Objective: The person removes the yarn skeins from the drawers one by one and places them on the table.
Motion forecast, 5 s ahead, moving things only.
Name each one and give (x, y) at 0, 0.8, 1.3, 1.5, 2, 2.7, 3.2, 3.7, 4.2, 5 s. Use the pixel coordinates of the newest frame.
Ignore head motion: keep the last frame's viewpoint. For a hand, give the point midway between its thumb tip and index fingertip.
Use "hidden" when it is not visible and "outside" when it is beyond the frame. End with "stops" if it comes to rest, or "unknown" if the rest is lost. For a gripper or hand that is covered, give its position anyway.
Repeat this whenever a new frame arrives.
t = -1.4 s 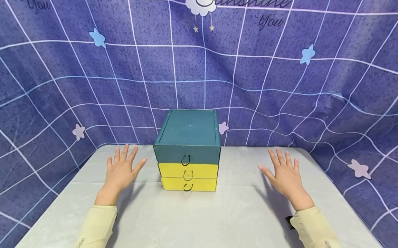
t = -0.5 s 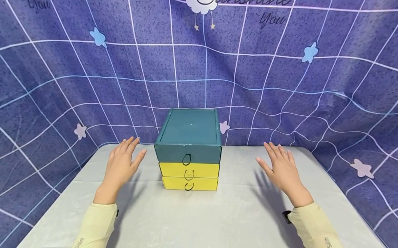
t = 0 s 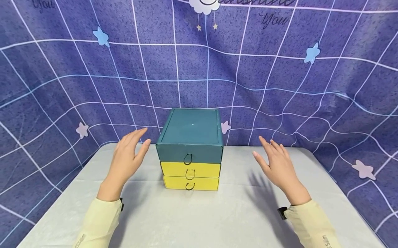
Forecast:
teal drawer: (190, 153) (190, 153) (190, 153) (190, 153) (190, 153) (190, 153) (190, 153) (190, 153) (189, 155) (188, 170)
left hand: (144, 135) (159, 130) stops
right hand: (252, 145) (240, 143) (238, 145) (236, 146) (225, 149) (192, 163) (187, 165) (182, 165) (182, 169) (180, 188)

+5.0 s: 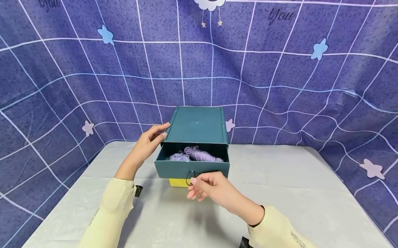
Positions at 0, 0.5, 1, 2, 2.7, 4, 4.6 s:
long lavender yarn skein: (203, 156) (203, 156) (203, 156) (203, 156) (200, 160) (207, 134) (237, 126)
right hand: (184, 186) (184, 197) (187, 200) (193, 161) (193, 161) (202, 135) (231, 124)

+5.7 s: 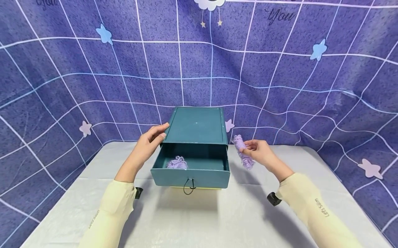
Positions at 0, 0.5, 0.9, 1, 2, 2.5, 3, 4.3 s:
long lavender yarn skein: (243, 152) (241, 168) (240, 173) stops
right hand: (238, 148) (235, 164) (235, 169) (235, 169) (237, 160) (238, 141) (229, 129) (175, 161)

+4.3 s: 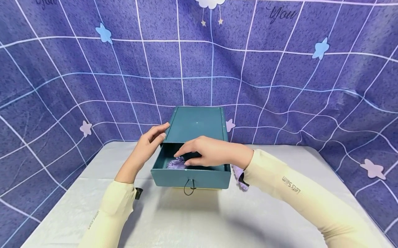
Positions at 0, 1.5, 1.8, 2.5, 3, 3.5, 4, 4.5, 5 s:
small round lavender yarn skein: (177, 165) (178, 163) (180, 160) (198, 142) (225, 133) (252, 134) (256, 147) (253, 163) (253, 170)
right hand: (176, 161) (176, 163) (178, 160) (199, 144) (226, 135) (251, 137) (254, 149) (251, 165) (253, 174)

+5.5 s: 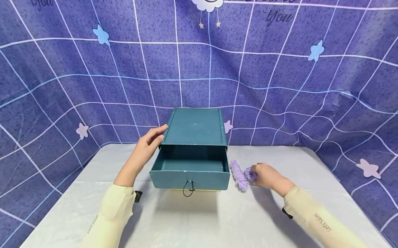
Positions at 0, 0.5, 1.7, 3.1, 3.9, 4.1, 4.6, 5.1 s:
teal drawer: (190, 178) (190, 178) (190, 178) (189, 171) (192, 156) stops
right hand: (249, 178) (251, 162) (225, 151) (184, 188) (187, 170) (187, 168) (188, 166) (194, 173)

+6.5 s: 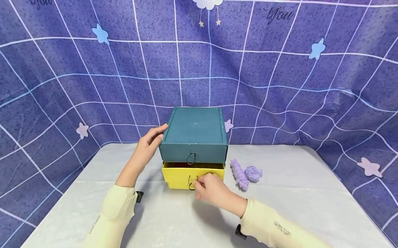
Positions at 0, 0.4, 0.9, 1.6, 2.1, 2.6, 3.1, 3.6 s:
yellow drawer: (193, 176) (193, 181) (192, 190) (190, 200) stops
right hand: (191, 188) (193, 194) (195, 204) (194, 217) (191, 221) (183, 195) (167, 184) (165, 188)

